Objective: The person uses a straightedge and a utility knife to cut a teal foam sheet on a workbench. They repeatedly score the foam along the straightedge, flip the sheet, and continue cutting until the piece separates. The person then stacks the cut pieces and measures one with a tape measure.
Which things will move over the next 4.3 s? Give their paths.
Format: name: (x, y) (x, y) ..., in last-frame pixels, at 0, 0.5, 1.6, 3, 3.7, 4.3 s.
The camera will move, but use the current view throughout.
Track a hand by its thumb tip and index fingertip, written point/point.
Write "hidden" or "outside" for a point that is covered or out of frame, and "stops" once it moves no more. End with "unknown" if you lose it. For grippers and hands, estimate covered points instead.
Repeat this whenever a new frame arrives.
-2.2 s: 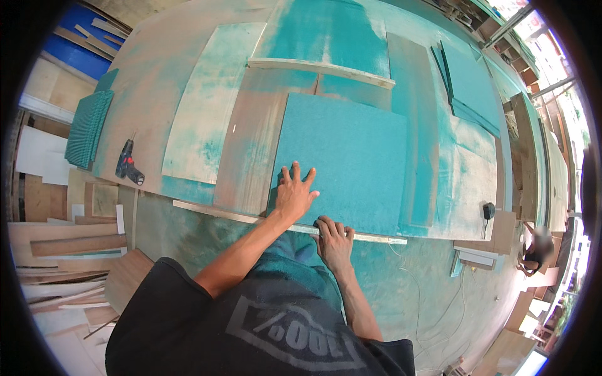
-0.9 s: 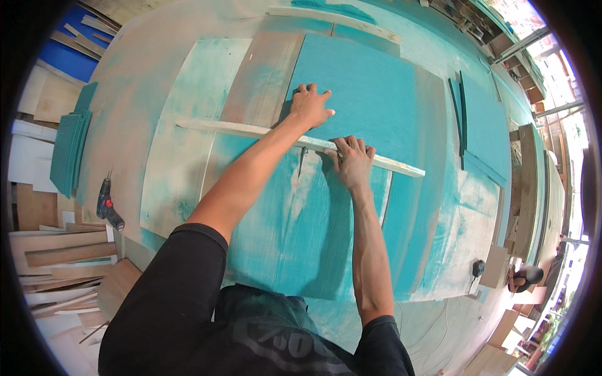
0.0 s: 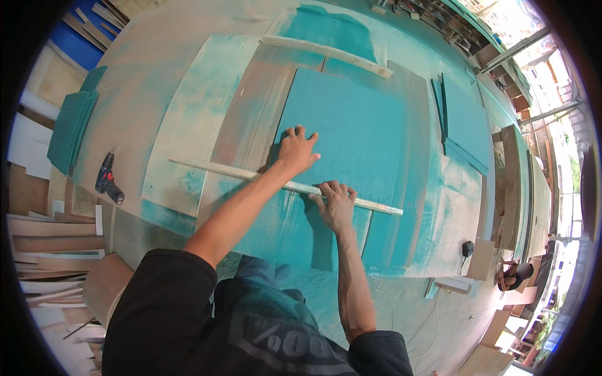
teal square sheet: (344, 132) (327, 202) (324, 219) stops
wooden sled with long straight fence: (289, 185) (270, 265) (257, 277) (257, 277) (257, 277) (267, 278)
left hand: (316, 156)/(314, 134) (298, 230)/(296, 206) (274, 228)/(254, 212) (272, 226)/(254, 212) (271, 228)/(256, 216) (302, 239)/(295, 208)
right hand: (311, 195)/(318, 187) (292, 271)/(298, 263) (359, 266)/(382, 264) (364, 264)/(387, 261) (363, 267)/(382, 266) (298, 285)/(302, 275)

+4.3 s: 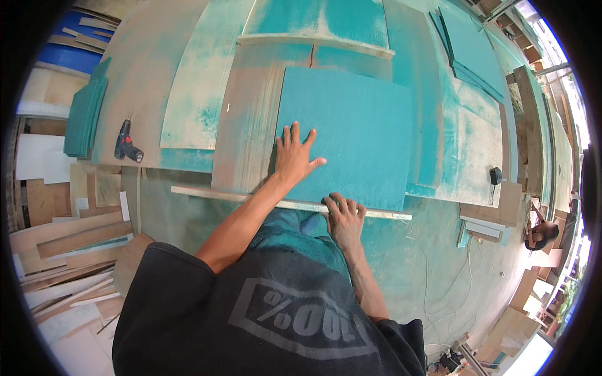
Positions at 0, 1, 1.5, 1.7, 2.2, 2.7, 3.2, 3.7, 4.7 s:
teal square sheet: (346, 134) (352, 52) (350, 18) (351, 4) (350, 23) (348, 95) (344, 134) stops
wooden sled with long straight fence: (292, 205) (307, 103) (314, 56) (314, 35) (308, 61) (295, 158) (290, 203) (285, 205) (285, 205)
left hand: (324, 161)/(313, 129) (327, 73)/(321, 50) (331, 36)/(325, 19) (334, 20)/(327, 6) (334, 40)/(326, 23) (326, 118)/(318, 91) (321, 161)/(313, 131) (298, 154)/(276, 141) (302, 153)/(275, 142)
right hand: (325, 211)/(328, 199) (334, 110)/(340, 103) (338, 61)/(344, 58) (341, 42)/(345, 38) (337, 70)/(344, 65) (327, 167)/(335, 158) (321, 212)/(329, 204) (394, 192)/(412, 195) (395, 192)/(413, 192)

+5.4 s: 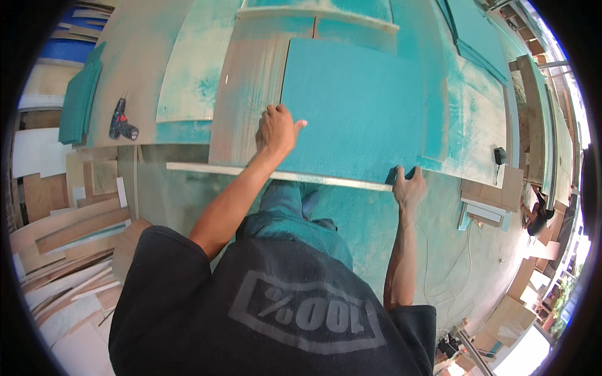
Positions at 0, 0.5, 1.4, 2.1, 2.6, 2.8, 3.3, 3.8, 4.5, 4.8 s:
teal square sheet: (353, 107) (351, 105) (357, 25) outside outside (356, 23) (352, 92) (352, 101) stops
wooden sled with long straight fence: (287, 176) (294, 178) (309, 72) (313, 13) (311, 26) (306, 68) (298, 114) (290, 168) (282, 172) (282, 172)
left hand: (303, 122)/(283, 107) (323, 135)/(317, 107) (333, 48)/(326, 29) (339, 0)/outside (339, 12)/outside (335, 46)/(327, 26) (327, 121)/(319, 93) (326, 129)/(318, 101) (299, 119)/(280, 107) (301, 115)/(283, 104)
right hand: (401, 168)/(415, 168) (326, 185)/(329, 174) (335, 78)/(342, 74) (340, 20)/(347, 17) (342, 39)/(347, 33) (338, 79)/(344, 73) unknown

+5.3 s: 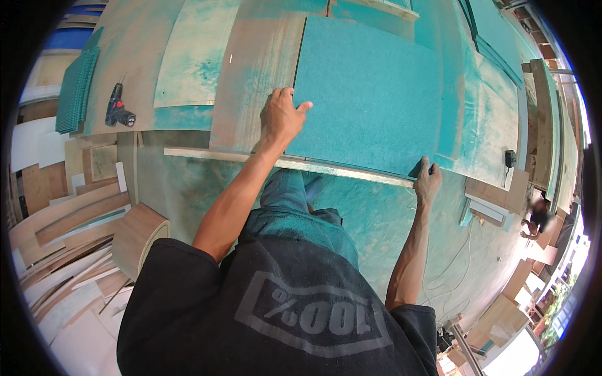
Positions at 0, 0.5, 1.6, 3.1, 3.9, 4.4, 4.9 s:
teal square sheet: (368, 92) (366, 95) (369, 93) outside outside (374, 31) (369, 92)
wooden sled with long straight fence: (290, 164) (290, 164) (301, 166) (328, 24) outside (313, 85) (299, 166)
left hand: (309, 104)/(289, 92) (307, 109)/(288, 97) (335, 118)/(321, 85) (348, 8)/outside outside (344, 57)/(331, 29) (337, 120)/(322, 86)
right hand: (426, 157)/(425, 172) (425, 161)/(426, 174) (334, 175)/(339, 165) (351, 40)/(364, 38) (356, 1)/(370, 2) (345, 103)/(358, 96) (333, 176)/(346, 168)

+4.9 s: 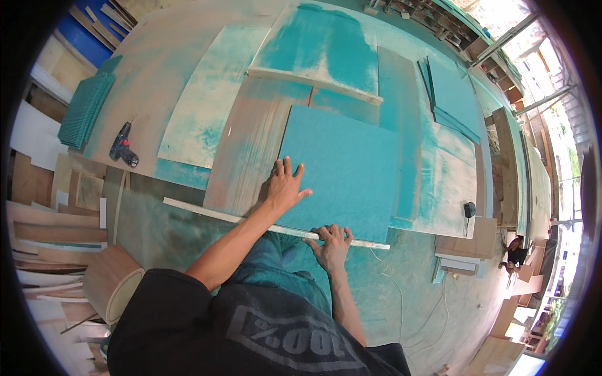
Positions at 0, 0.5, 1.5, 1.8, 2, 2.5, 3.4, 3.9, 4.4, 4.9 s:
teal square sheet: (337, 169) (336, 171) (336, 172) (339, 171) (340, 171) (342, 155) (348, 99) (353, 73) (356, 57) (351, 94)
wooden sled with long straight fence: (277, 228) (270, 229) (270, 229) (270, 229) (276, 230) (282, 213) (298, 144) (307, 109) (313, 82) (300, 142)
left hand: (310, 193)/(300, 163) (291, 180)/(274, 165) (292, 184)/(275, 174) (293, 183)/(281, 165) (307, 187)/(299, 159) (313, 174)/(305, 146) (325, 112)/(316, 91) (331, 83)/(323, 66) (335, 62)/(327, 47) (325, 107)/(317, 86)
right hand: (305, 239)/(316, 233) (376, 219)/(392, 221) (380, 220)/(395, 223) (367, 223)/(387, 216) (305, 249)/(316, 227) (307, 222)/(312, 214) (321, 147)/(329, 143) (329, 108)/(335, 106) (332, 82)/(339, 83) (322, 143)/(330, 138)

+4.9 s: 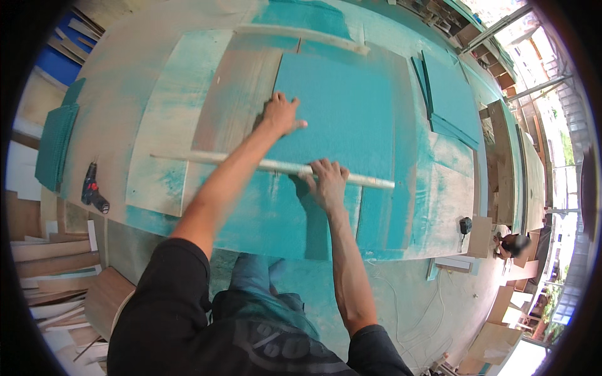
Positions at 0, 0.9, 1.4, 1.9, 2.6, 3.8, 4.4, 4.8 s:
teal square sheet: (335, 109) (319, 209) (325, 205) (324, 205) (336, 213) (326, 204) (328, 192) (330, 158)
wooden sled with long straight fence: (277, 166) (259, 256) (255, 259) (255, 259) (255, 259) (265, 250) (263, 246) (264, 218)
left hand: (304, 125)/(294, 99) (289, 225)/(277, 194) (280, 218)/(257, 202) (282, 219)/(257, 201) (278, 218)/(256, 199) (280, 216)/(273, 187) (293, 206)/(284, 176) (300, 172)/(292, 144)
right hand: (302, 175)/(310, 167) (289, 280)/(298, 270) (369, 248)/(386, 246) (374, 250)/(390, 247) (369, 255)/(386, 253) (286, 274)/(290, 265) (295, 261)/(295, 252) (305, 230)/(303, 218)

